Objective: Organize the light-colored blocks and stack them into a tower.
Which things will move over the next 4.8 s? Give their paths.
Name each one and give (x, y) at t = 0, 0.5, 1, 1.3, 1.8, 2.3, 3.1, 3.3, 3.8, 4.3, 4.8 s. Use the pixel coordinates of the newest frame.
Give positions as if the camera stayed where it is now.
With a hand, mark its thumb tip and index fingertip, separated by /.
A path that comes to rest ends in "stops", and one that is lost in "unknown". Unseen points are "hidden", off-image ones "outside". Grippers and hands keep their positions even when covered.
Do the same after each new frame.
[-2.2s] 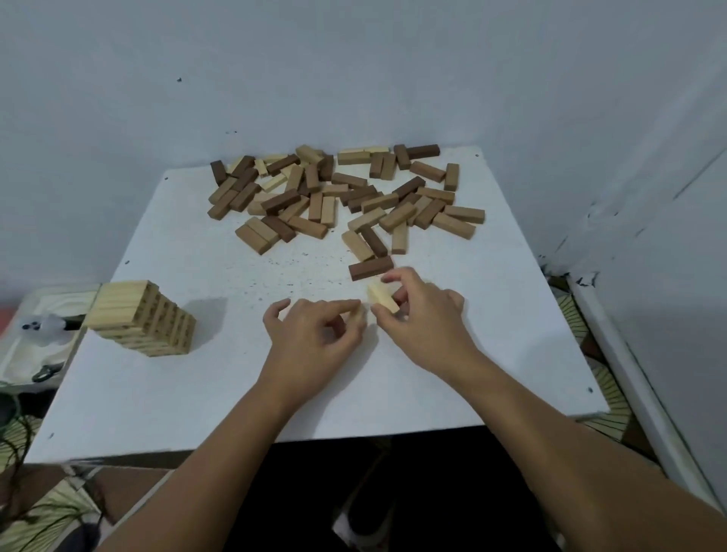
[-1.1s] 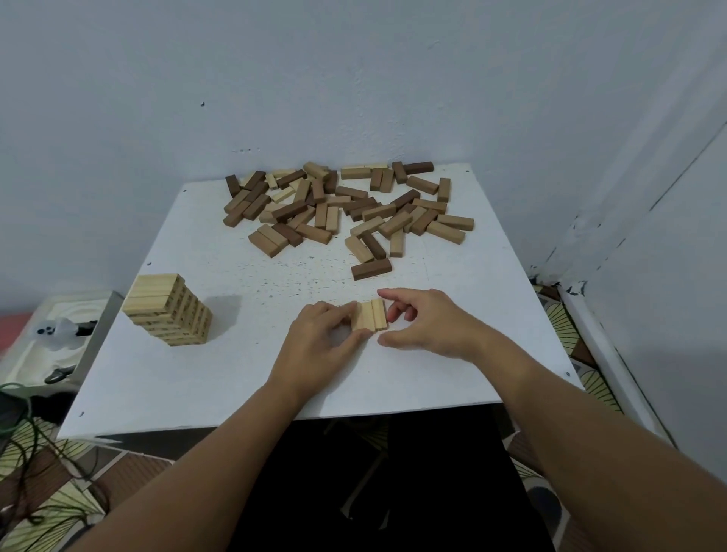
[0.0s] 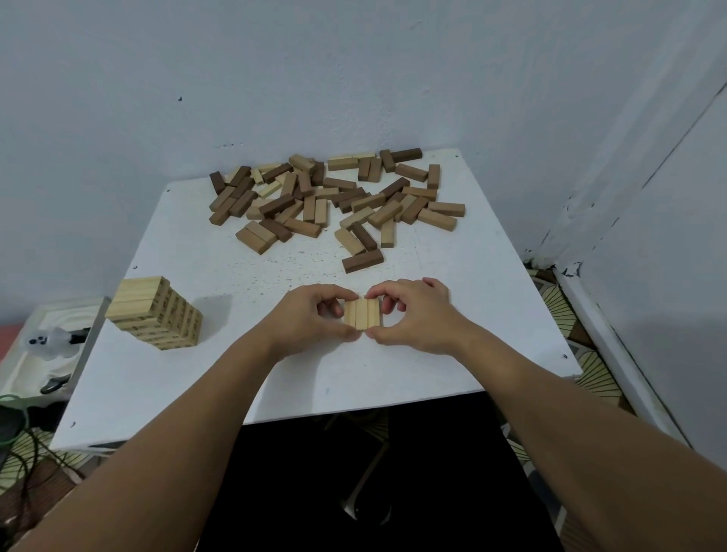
row of three light wooden blocks: (362, 313) (360, 306) (216, 241) (132, 278) (129, 291) stops
left hand: (357, 334)/(359, 302) (362, 327)/(359, 290) (215, 269)/(220, 215) (124, 302)/(132, 258) (118, 315)/(128, 275) (104, 319)/(127, 267) (105, 324)/(128, 283) (108, 328)/(128, 267) (37, 257)/(132, 261) (48, 263)/(136, 258) (19, 264)/(129, 258)
right hand: (369, 328)/(369, 297) (364, 326)/(361, 292) (217, 268)/(216, 221) (129, 301)/(137, 258) (121, 312)/(135, 272) (119, 315)/(135, 269) (127, 313)/(130, 271) (116, 307)/(136, 262) (165, 266)/(180, 251) (129, 260)/(165, 268) (162, 263)/(177, 255)

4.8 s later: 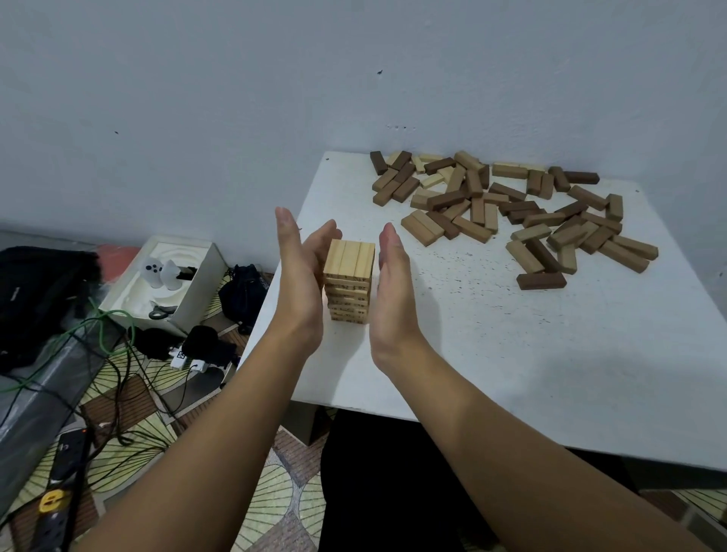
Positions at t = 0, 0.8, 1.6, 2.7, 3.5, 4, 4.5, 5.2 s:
left hand: (282, 208)/(338, 223) (294, 228)/(368, 250) (245, 202)/(309, 207) (441, 189)/(428, 182) (433, 190)/(421, 180) (431, 189)/(421, 186) (436, 183)/(431, 181) (513, 278)/(502, 255)
right hand: (384, 237)/(375, 230) (375, 246)/(359, 249) (398, 242)/(394, 226) (480, 193)/(464, 185) (450, 179)/(459, 162) (459, 178)/(460, 174) (481, 165)/(477, 155) (538, 288)/(540, 278)

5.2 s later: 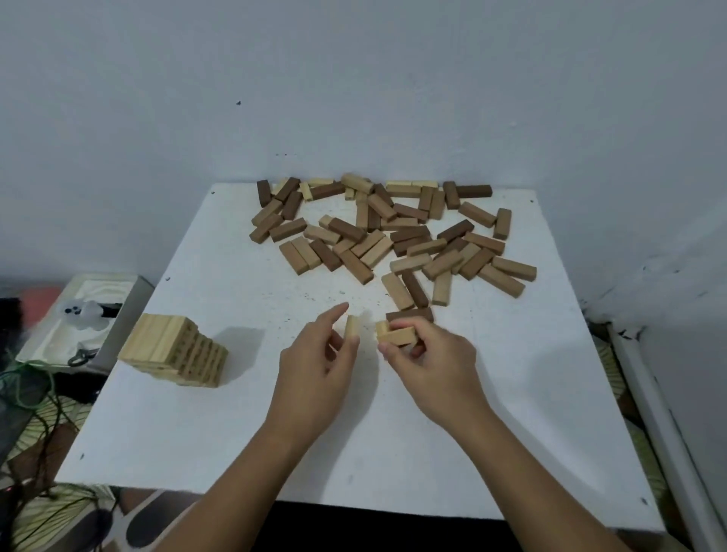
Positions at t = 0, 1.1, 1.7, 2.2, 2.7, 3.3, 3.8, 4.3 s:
row of three light wooden blocks: (381, 332) (382, 380) (378, 374) (377, 374) (380, 375) (377, 371) stops
left hand: (355, 331)/(350, 303) (392, 408)/(379, 359) (382, 396)/(370, 355) (397, 412)/(370, 356) (373, 400)/(376, 349) (369, 392)/(356, 342) (367, 395)/(352, 358) (369, 395)/(353, 359)
right hand: (382, 339)/(389, 326) (393, 359)/(388, 343) (392, 362)/(393, 351) (387, 362)/(399, 362) (408, 359)/(408, 368) (409, 359)/(410, 378) (405, 363)/(411, 392) (407, 359)/(409, 381)

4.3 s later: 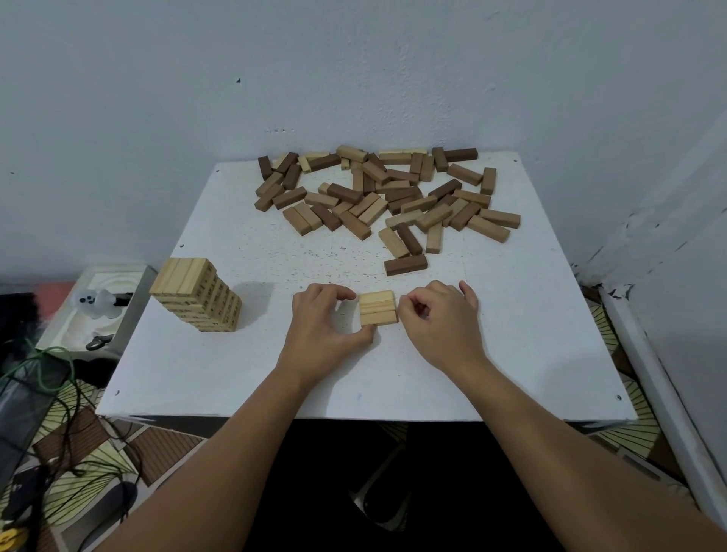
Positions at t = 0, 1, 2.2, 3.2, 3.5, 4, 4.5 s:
row of three light wooden blocks: (377, 307) (377, 307) (378, 307) (203, 258) (171, 265) (170, 269) (168, 271)
left hand: (373, 327)/(356, 297) (380, 330)/(359, 320) (373, 334)/(365, 289) (191, 279)/(201, 236) (159, 289)/(168, 249) (142, 289)/(170, 253) (141, 297)/(162, 242)
right hand: (405, 295)/(409, 315) (404, 304)/(400, 304) (391, 328)/(385, 278) (213, 283)/(214, 238) (180, 288)/(188, 247) stops

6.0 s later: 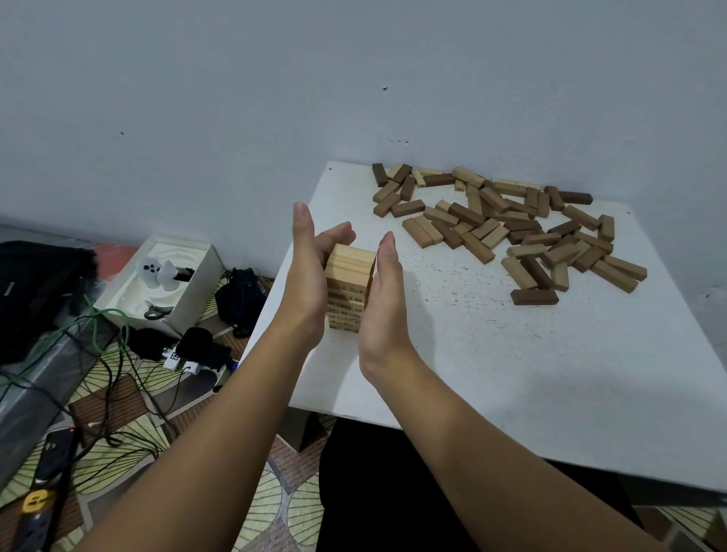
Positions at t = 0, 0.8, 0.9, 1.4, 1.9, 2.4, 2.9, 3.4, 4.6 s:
left hand: (299, 206)/(356, 226) (300, 218)/(351, 230) (302, 219)/(351, 230) (295, 174)/(328, 200) (458, 167)/(450, 141) (416, 180)/(404, 177) (389, 175)/(395, 179) (403, 181)/(393, 180) (409, 174)/(406, 170)
right hand: (370, 236)/(360, 244) (362, 243)/(349, 248) (364, 241)/(351, 247) (414, 221)/(407, 206) (500, 230)/(504, 205) (473, 199)/(465, 180) (427, 183)/(416, 172) (427, 186)/(434, 177) (442, 176)/(433, 173)

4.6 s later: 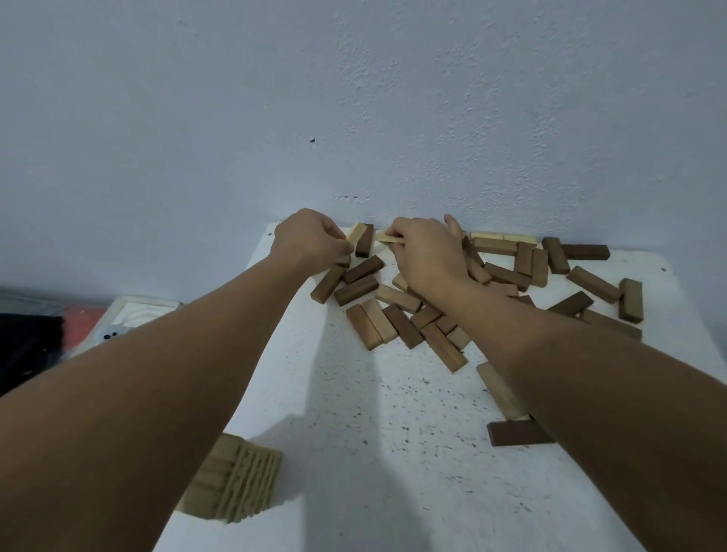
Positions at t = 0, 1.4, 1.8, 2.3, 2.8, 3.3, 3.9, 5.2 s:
row of three light wooden blocks: hidden (503, 511) (498, 518) (492, 516) (489, 515) (492, 529) (497, 538) (168, 491)
left hand: (352, 246)/(344, 244) outside/(475, 465) outside/(490, 480) (491, 550)/(470, 468) (489, 551)/(470, 463) outside/(485, 496) outside/(494, 504) (133, 538)/(180, 449)
right hand: (398, 241)/(388, 237) (536, 499)/(531, 452) (523, 518)/(512, 480) (513, 538)/(509, 468) (509, 539)/(512, 478) outside/(508, 483) outside/(503, 492) (148, 539)/(196, 441)

